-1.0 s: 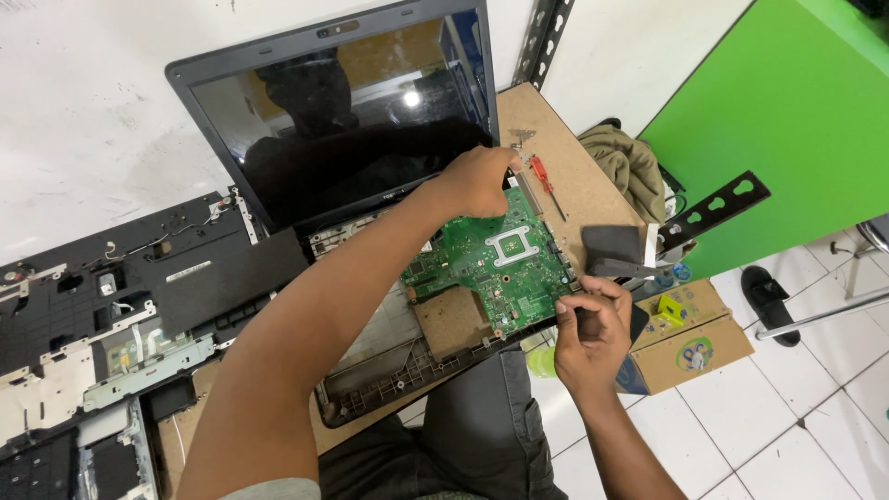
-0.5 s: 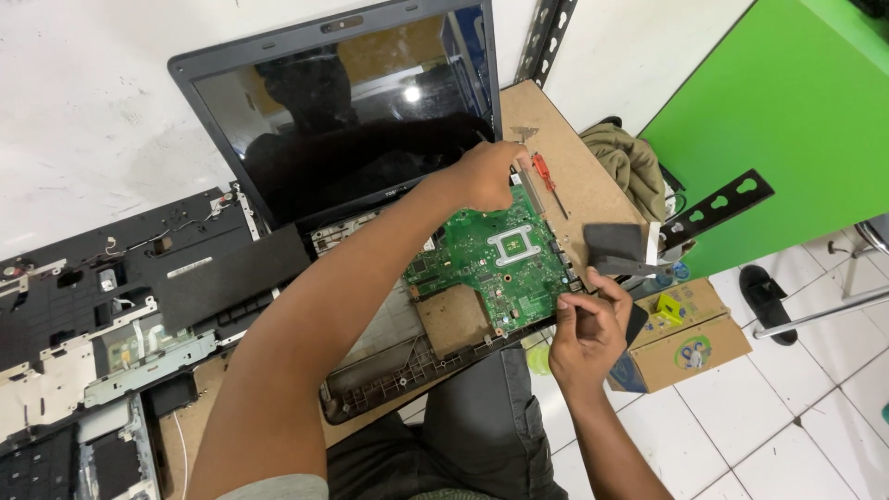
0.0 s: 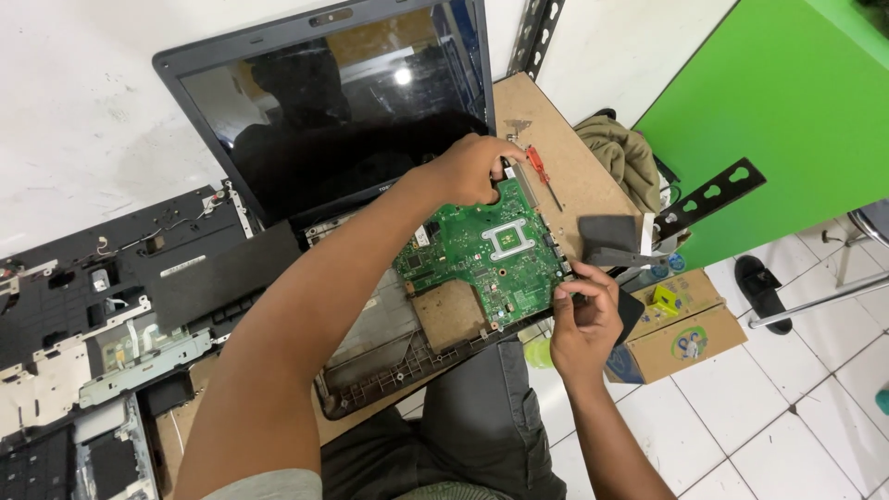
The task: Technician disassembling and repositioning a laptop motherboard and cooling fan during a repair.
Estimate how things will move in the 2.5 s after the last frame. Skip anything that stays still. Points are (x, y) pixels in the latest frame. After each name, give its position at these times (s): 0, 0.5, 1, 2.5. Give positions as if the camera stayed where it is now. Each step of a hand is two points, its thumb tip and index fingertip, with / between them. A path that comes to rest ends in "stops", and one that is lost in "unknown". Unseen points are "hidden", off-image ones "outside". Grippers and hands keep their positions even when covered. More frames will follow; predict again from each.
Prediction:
left hand: (495, 191)/(525, 161) (488, 191)/(515, 161) (480, 195)/(491, 181) (480, 201)/(492, 186)
right hand: (567, 286)/(565, 288) (551, 272)/(553, 257) (523, 204)/(530, 196) (522, 195)/(531, 198)

